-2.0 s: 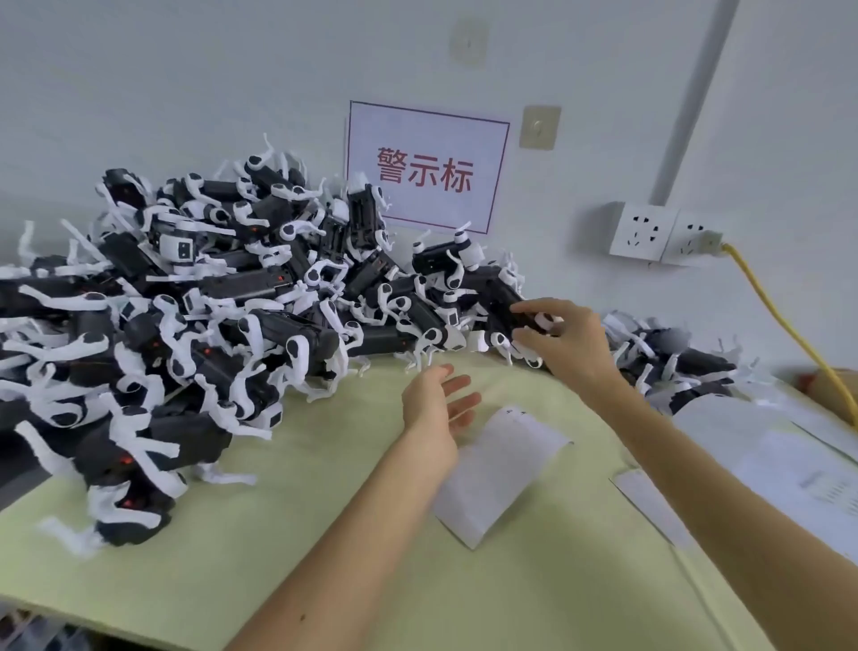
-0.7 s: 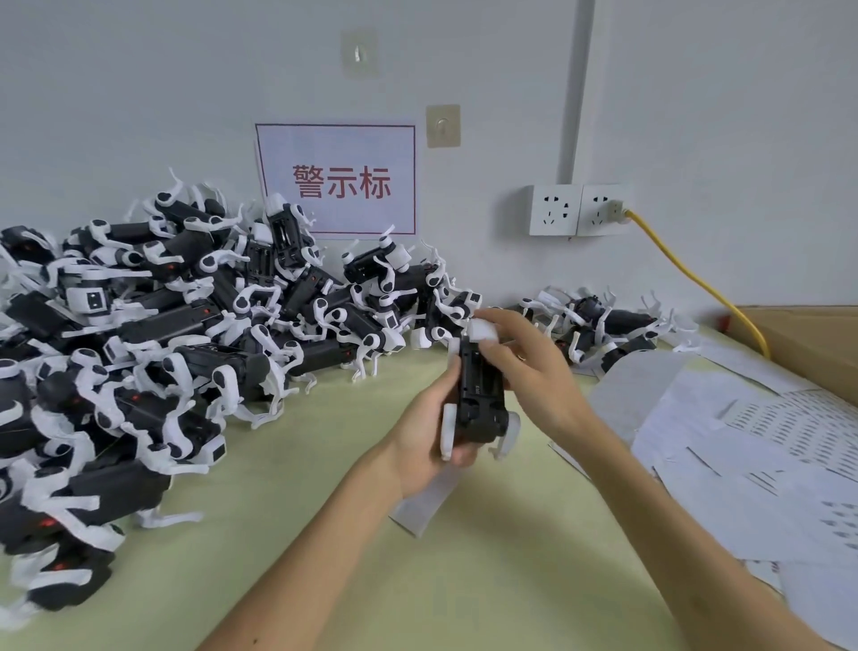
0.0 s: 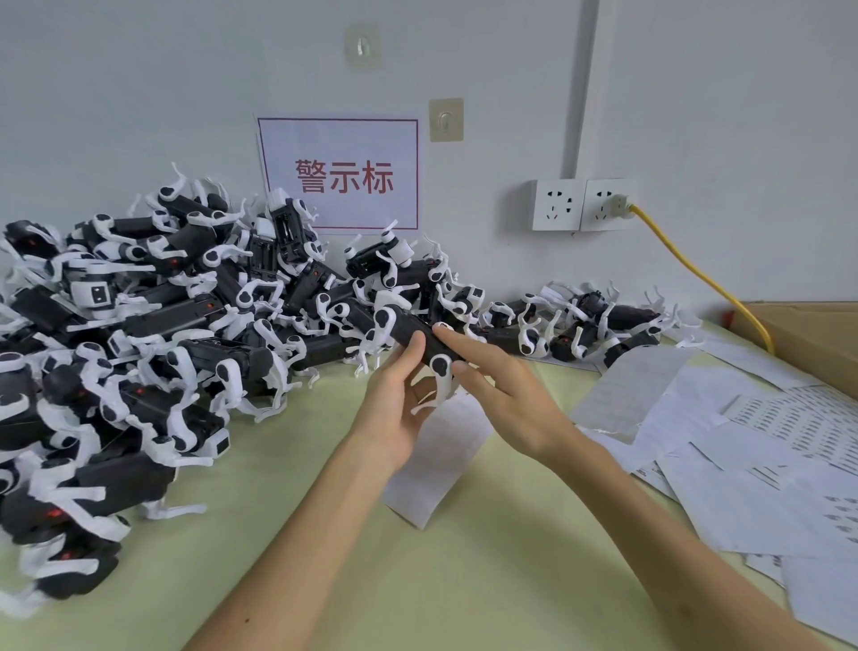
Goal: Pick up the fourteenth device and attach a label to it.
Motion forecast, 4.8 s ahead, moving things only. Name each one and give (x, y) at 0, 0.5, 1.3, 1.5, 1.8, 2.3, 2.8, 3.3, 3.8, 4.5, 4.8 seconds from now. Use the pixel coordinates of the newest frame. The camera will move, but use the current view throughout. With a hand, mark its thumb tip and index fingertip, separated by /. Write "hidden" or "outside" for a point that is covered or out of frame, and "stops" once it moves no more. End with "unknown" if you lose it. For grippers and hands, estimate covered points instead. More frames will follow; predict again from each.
black and white robot dog toy: (422, 345) (424, 341) (394, 352) (393, 356) (419, 380) (422, 369) (421, 359) (425, 363) (424, 359) (413, 356) (416, 360)
white label backing sheet: (438, 456) (438, 456) (436, 468) (439, 468) (445, 448) (454, 446) (450, 445) (451, 443) (450, 441) (443, 435) (429, 453)
left hand: (429, 332)/(447, 333) (431, 332)/(447, 336) (389, 329)/(411, 358) (408, 328)/(430, 345) (429, 348)/(429, 380) (434, 344)/(440, 370) (441, 346)/(453, 370) (452, 349)/(456, 366) (447, 349)/(452, 362) (433, 347)/(443, 354) (433, 338)/(454, 364)
right hand: (457, 364)/(437, 329) (456, 355)/(434, 326) (467, 427)/(475, 400) (470, 431)/(473, 387) (480, 392)/(469, 352) (470, 374)/(469, 357) (467, 364)/(473, 368) (478, 366)/(474, 374) (482, 359)/(475, 370) (499, 338)/(493, 345) (474, 340)/(475, 349)

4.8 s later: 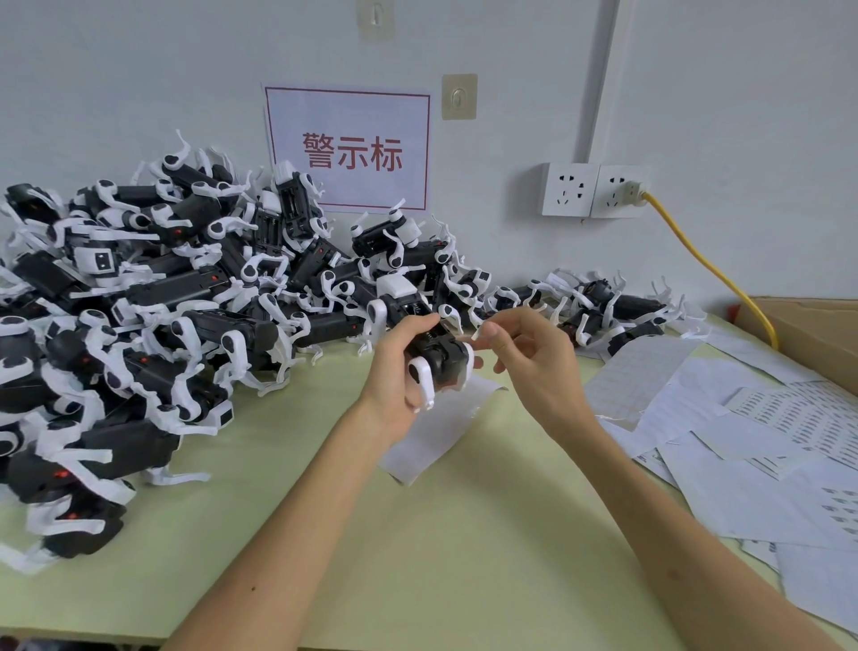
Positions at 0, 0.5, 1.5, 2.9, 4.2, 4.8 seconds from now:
black and white robot dog toy: (424, 338) (415, 336) (410, 358) (410, 359) (430, 347) (452, 342)
small white label: hidden (483, 328) (468, 421) hidden hidden hidden
left hand: (441, 317)/(462, 344) (421, 308)/(462, 342) (432, 338)/(433, 362) (434, 339)/(431, 362) (451, 325)/(477, 353) (481, 338)/(487, 342)
right hand: (482, 321)/(483, 330) (489, 319)/(488, 331) (479, 430)/(461, 414) (475, 421)/(469, 420) (490, 354)/(481, 357) (489, 346)/(489, 355)

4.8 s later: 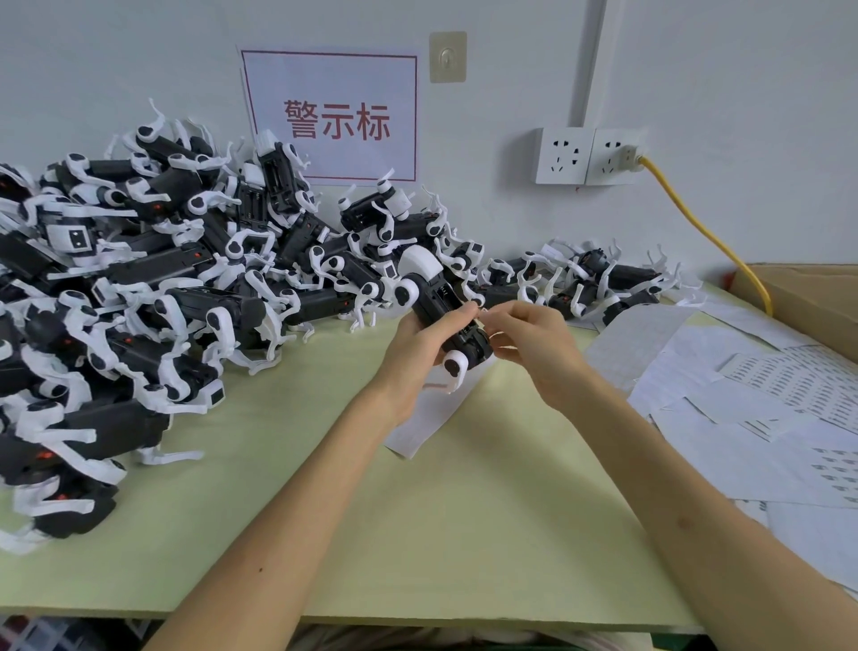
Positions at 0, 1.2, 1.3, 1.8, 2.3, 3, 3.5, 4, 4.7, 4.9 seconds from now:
black and white robot dog toy: (444, 313) (487, 274) (504, 269) (475, 312) (442, 310) (455, 312) (458, 314) stops
left hand: (473, 307)/(480, 313) (469, 357)/(501, 354) (461, 365)/(501, 373) (463, 300)/(491, 324) (443, 299)/(461, 317) (459, 304)/(474, 291) (470, 306)/(472, 294) (471, 308)/(471, 293) (465, 315)/(470, 303) (462, 305)/(491, 305)
right hand: (482, 317)/(482, 326) (531, 269)/(520, 279) (545, 263)/(528, 275) (503, 275)/(499, 282) (539, 286)/(536, 289) (484, 296)/(482, 310) (486, 296)/(479, 311) (482, 299)/(480, 311) (476, 302)/(500, 327) (476, 296)/(484, 328)

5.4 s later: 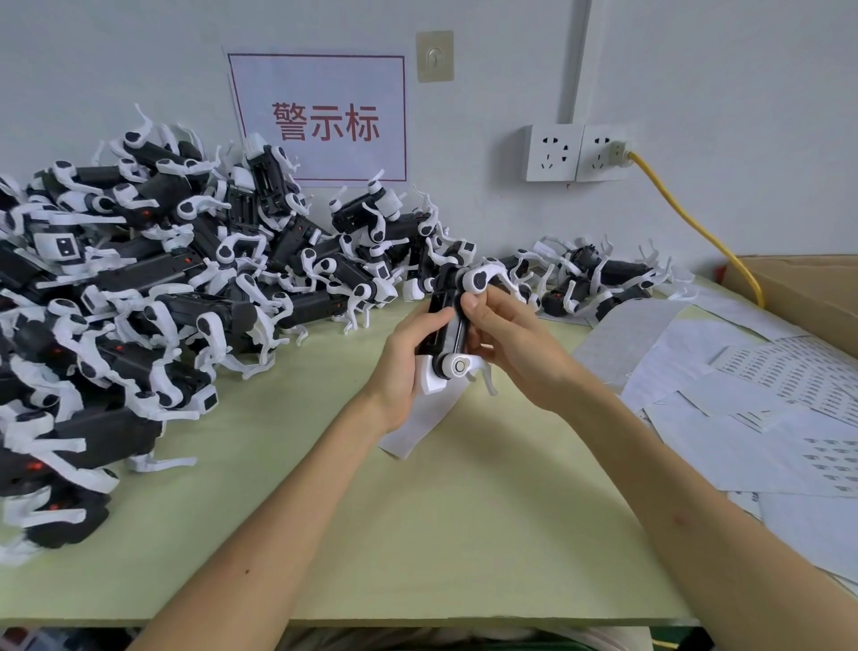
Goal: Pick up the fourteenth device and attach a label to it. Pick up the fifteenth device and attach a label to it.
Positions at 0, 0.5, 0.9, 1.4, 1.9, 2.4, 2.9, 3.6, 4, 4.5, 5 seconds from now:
black and white robot dog toy: (446, 326) (444, 325) (443, 330) (451, 333) (451, 309) (687, 234) hidden hidden hidden hidden hidden
black and white robot dog toy: (491, 295) (491, 295) (491, 295) (491, 295) (491, 295) (491, 295) (491, 295) (488, 306) (487, 339) (499, 385) (418, 302)
left hand: (450, 308)/(476, 302) (443, 310)/(473, 318) (442, 308)/(472, 320) (449, 318)/(474, 332) (382, 292)/(408, 300) (382, 325)/(399, 323) (395, 330)/(418, 331) (412, 329)/(431, 333) (422, 289)/(445, 300) (499, 371)/(510, 376) (409, 290)/(437, 314)
right hand: (462, 300)/(468, 332) (465, 300)/(465, 324) (459, 300)/(463, 329) (492, 317)/(473, 290) (470, 332)/(473, 301) (665, 243)/(657, 251) (552, 277)/(560, 257) (528, 263)/(512, 266) (489, 249)/(475, 263) (464, 292)/(460, 305) (443, 309)/(423, 281)

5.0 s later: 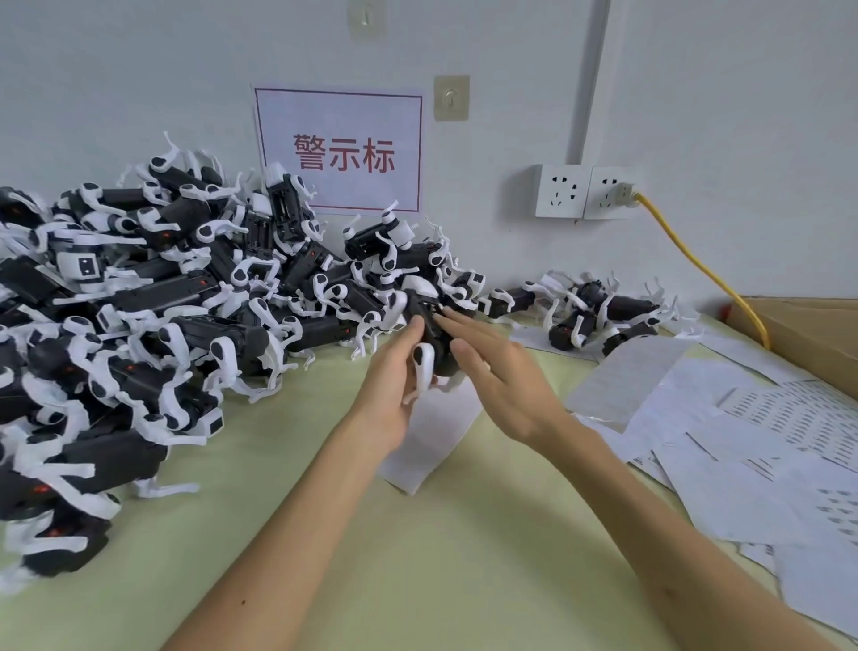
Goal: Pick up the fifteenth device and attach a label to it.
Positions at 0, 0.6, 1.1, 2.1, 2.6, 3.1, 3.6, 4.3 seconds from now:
black and white robot dog toy: (430, 336) (374, 323) (358, 318) (392, 316) (401, 319) stops
white label backing sheet: (433, 432) (429, 432) (442, 426) (452, 426) (446, 440) (443, 443) stops
small white label: hidden (452, 375) (434, 354) hidden hidden hidden hidden hidden
left hand: (420, 322)/(447, 347) (370, 304)/(397, 320) (404, 313)/(392, 323) (453, 349)/(427, 342) (455, 348)/(438, 335) (452, 356)/(440, 336) (456, 347)/(446, 347) (456, 345)/(442, 347)
right hand: (454, 342)/(435, 314) (472, 400)/(477, 368) (489, 389)/(458, 353) (468, 348)/(462, 334) (466, 349)/(467, 340) (474, 350)/(468, 349) (467, 353)/(467, 347) (474, 353)/(466, 347)

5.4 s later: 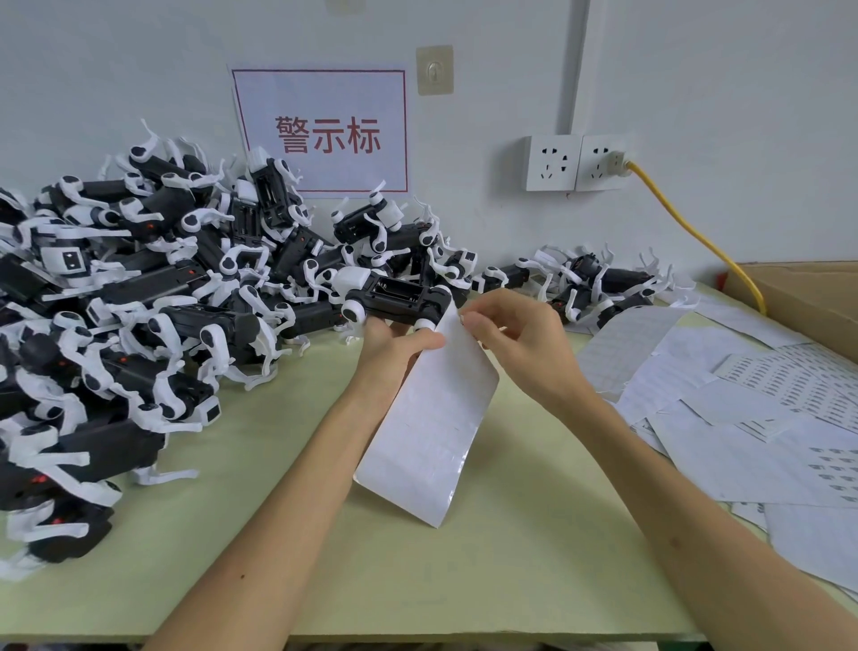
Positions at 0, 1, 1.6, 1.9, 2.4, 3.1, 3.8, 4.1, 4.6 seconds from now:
black and white robot dog toy: (394, 298) (345, 322) (398, 296) (403, 298) (394, 296) (403, 301) (486, 277) (496, 285) (464, 323)
white label backing sheet: (432, 419) (438, 466) stops
left hand: (447, 340)/(441, 324) (379, 315)/(372, 328) (425, 304)/(414, 308) (428, 306)/(421, 302) (421, 302)/(418, 302) (423, 299)/(437, 303) (453, 353)/(463, 307) (421, 329)/(446, 328) (460, 315)/(470, 324)
right hand: (470, 319)/(463, 320) (497, 322)/(476, 285) (468, 339)/(456, 299) (464, 326)/(490, 282) (471, 328)/(462, 327) (475, 310)/(477, 319) (523, 267)/(544, 265) (545, 259)/(531, 275) (528, 265)/(526, 262)

